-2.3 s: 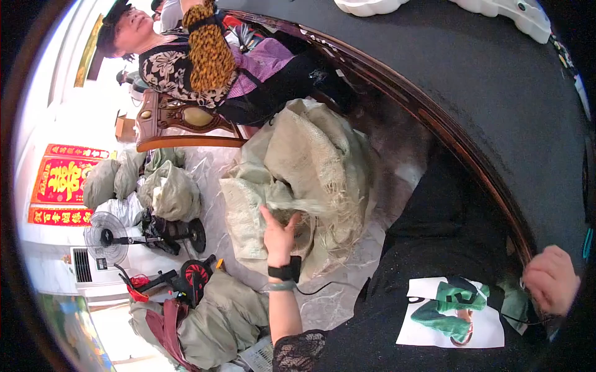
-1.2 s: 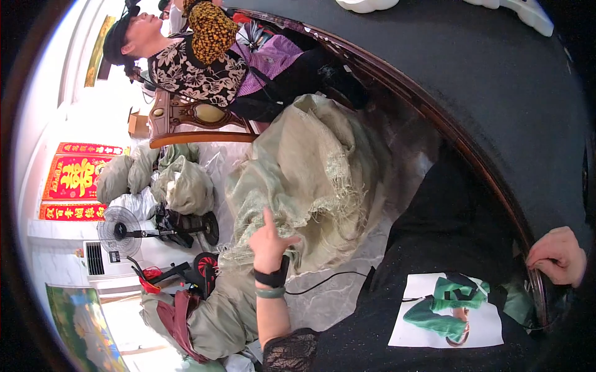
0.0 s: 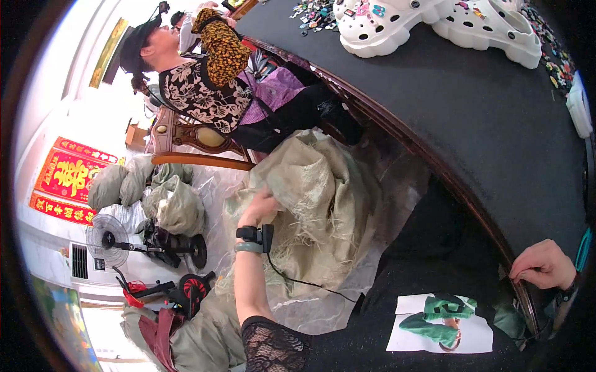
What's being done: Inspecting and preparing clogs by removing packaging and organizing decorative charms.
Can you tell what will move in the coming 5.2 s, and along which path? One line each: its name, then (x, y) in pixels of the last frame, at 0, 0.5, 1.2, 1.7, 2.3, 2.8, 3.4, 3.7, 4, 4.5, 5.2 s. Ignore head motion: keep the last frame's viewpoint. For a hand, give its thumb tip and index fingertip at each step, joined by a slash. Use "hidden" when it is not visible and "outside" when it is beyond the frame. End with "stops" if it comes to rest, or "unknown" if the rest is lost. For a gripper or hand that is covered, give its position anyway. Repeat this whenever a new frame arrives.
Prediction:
frayed pale green woven sack: (305, 212) (302, 213) (300, 220) (308, 220) (306, 211) (309, 215) (318, 233) (303, 306) (277, 224) (356, 208) (402, 224)
left hand: (274, 195)/(275, 185) (292, 214)/(284, 213) (361, 287)/(361, 283) (326, 243)/(328, 253) (238, 182)/(240, 183) (310, 199)/(270, 177) (257, 88)/(261, 49) (443, 109)/(448, 71) (451, 201)/(452, 139) (358, 301)/(349, 295) (273, 222)/(287, 239)
right hand: (517, 281)/(515, 276) (514, 285)/(512, 279) (519, 276)/(517, 274) (515, 284)/(514, 279) (520, 279)/(519, 277) (522, 280)/(520, 278) (517, 285)/(518, 280) (477, 286)/(495, 188) (412, 197)/(400, 176) (501, 53)/(494, 63) (521, 49)/(519, 72)

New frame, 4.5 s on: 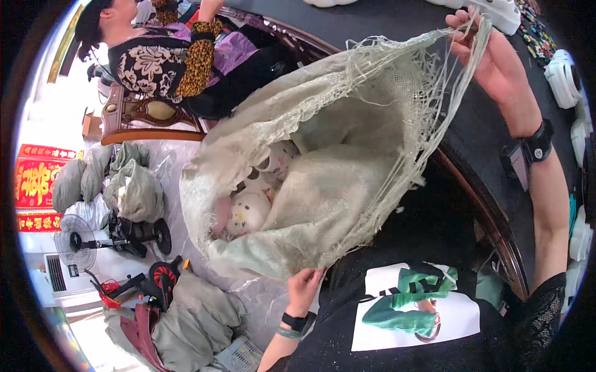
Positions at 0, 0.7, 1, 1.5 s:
frayed pale green woven sack: (312, 167) (370, 167) (350, 207) (314, 180)
left hand: (325, 272)/(315, 266) (201, 175)/(221, 196) (423, 25)/(407, 52) (217, 140)/(224, 132)
right hand: (475, 11)/(467, 17) (498, 6)/(496, 26) (396, 175)/(351, 129) (481, 6)/(478, 22)

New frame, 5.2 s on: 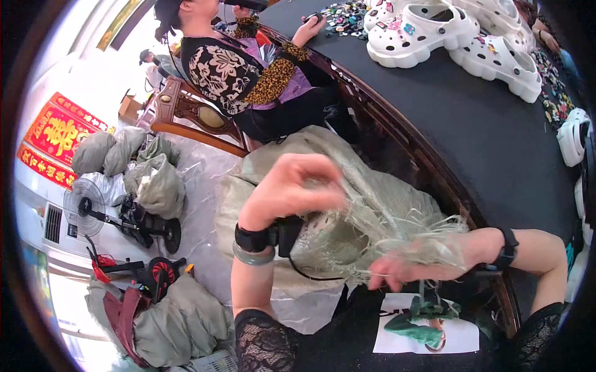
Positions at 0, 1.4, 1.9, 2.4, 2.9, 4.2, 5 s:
frayed pale green woven sack: (340, 209) (329, 207) (324, 201) (321, 191) (335, 207) (341, 211) (370, 221)
left hand: (344, 202)/(340, 191) (267, 184)/(252, 176) (193, 186)/(194, 178) (217, 174)/(215, 163) (284, 197)/(276, 210) (312, 263)/(311, 265) (395, 190)/(385, 65)
right hand: (400, 289)/(384, 287) (424, 294)/(402, 292) (416, 293)/(391, 279) (438, 233)/(423, 219) (434, 299)/(412, 297) (431, 270)/(411, 249) (426, 154)/(387, 156)

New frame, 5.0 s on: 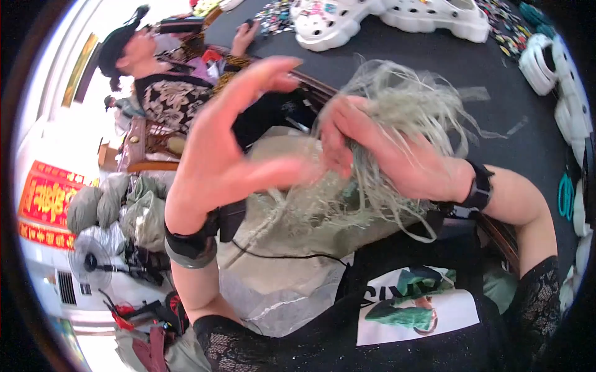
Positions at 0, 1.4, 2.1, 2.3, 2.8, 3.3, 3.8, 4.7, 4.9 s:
frayed pale green woven sack: (303, 214) (313, 209) (326, 220) (312, 207) (307, 205) (275, 192) (275, 220) (261, 220) (270, 214)
left hand: (316, 179)/(284, 60) (280, 152)/(291, 145) (330, 169)/(338, 156) (255, 131)/(274, 166) (238, 109)/(265, 116) (337, 173)/(351, 172) (256, 167)/(269, 173) (282, 218)/(253, 168) (291, 189)/(280, 167)
right hand: (340, 134)/(309, 146) (377, 184)/(380, 179) (322, 132)/(321, 116) (354, 102)/(349, 99) (349, 247)/(375, 229) (337, 171)/(344, 194) (460, 18)/(449, 24) (328, 87)/(342, 121) (326, 101)/(348, 136)

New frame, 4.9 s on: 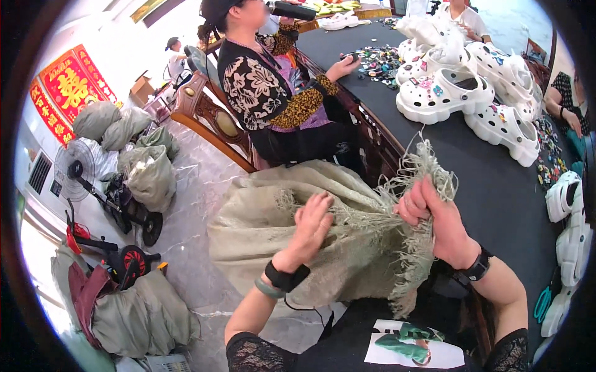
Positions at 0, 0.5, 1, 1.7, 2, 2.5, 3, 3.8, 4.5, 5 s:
frayed pale green woven sack: (317, 237) (311, 227) (279, 231) (293, 233) (288, 233) (286, 227) (293, 223) (291, 226) (365, 223) (313, 226)
left hand: (332, 223)/(333, 200) (281, 200)/(288, 209) (376, 263)/(380, 247) (304, 227)/(276, 200) (307, 223)/(305, 198) (281, 199)/(286, 205) (329, 235)/(324, 217) (297, 220)/(304, 211) (386, 200)/(401, 204) (292, 209)/(298, 214)
right hand: (426, 174)/(425, 206) (418, 175)/(401, 196) (342, 245)/(331, 240) (344, 196)/(351, 213) (342, 191)/(348, 212) (360, 153)/(352, 163) (309, 212)/(303, 208) (321, 222)/(318, 212) (451, 317)/(451, 311) unknown

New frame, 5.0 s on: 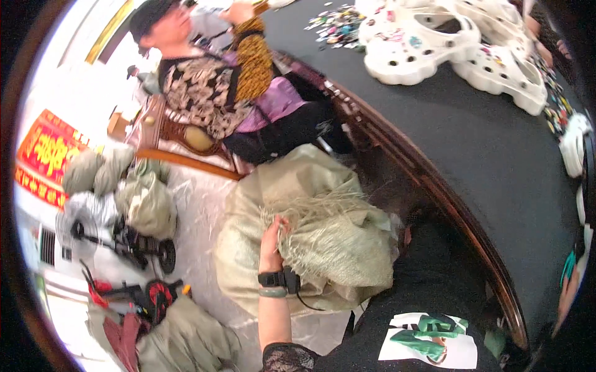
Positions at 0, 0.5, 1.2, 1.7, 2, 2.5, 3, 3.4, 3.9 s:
frayed pale green woven sack: (305, 231) (293, 237) (291, 235) (286, 236) (281, 238) (293, 229) (282, 237) (277, 242) (283, 254)
teal-handled scissors: (568, 266) (568, 266) (309, 251) (319, 248) (312, 252) (311, 262) (296, 268) (316, 266) (377, 302)
left hand: (278, 219)/(286, 222) (239, 219)/(249, 222) (260, 232)/(267, 234) (245, 239)/(248, 242) (250, 236)/(259, 235) (273, 261)/(277, 245) (298, 303)/(293, 287) (277, 314)/(276, 308) (211, 333)/(199, 322)

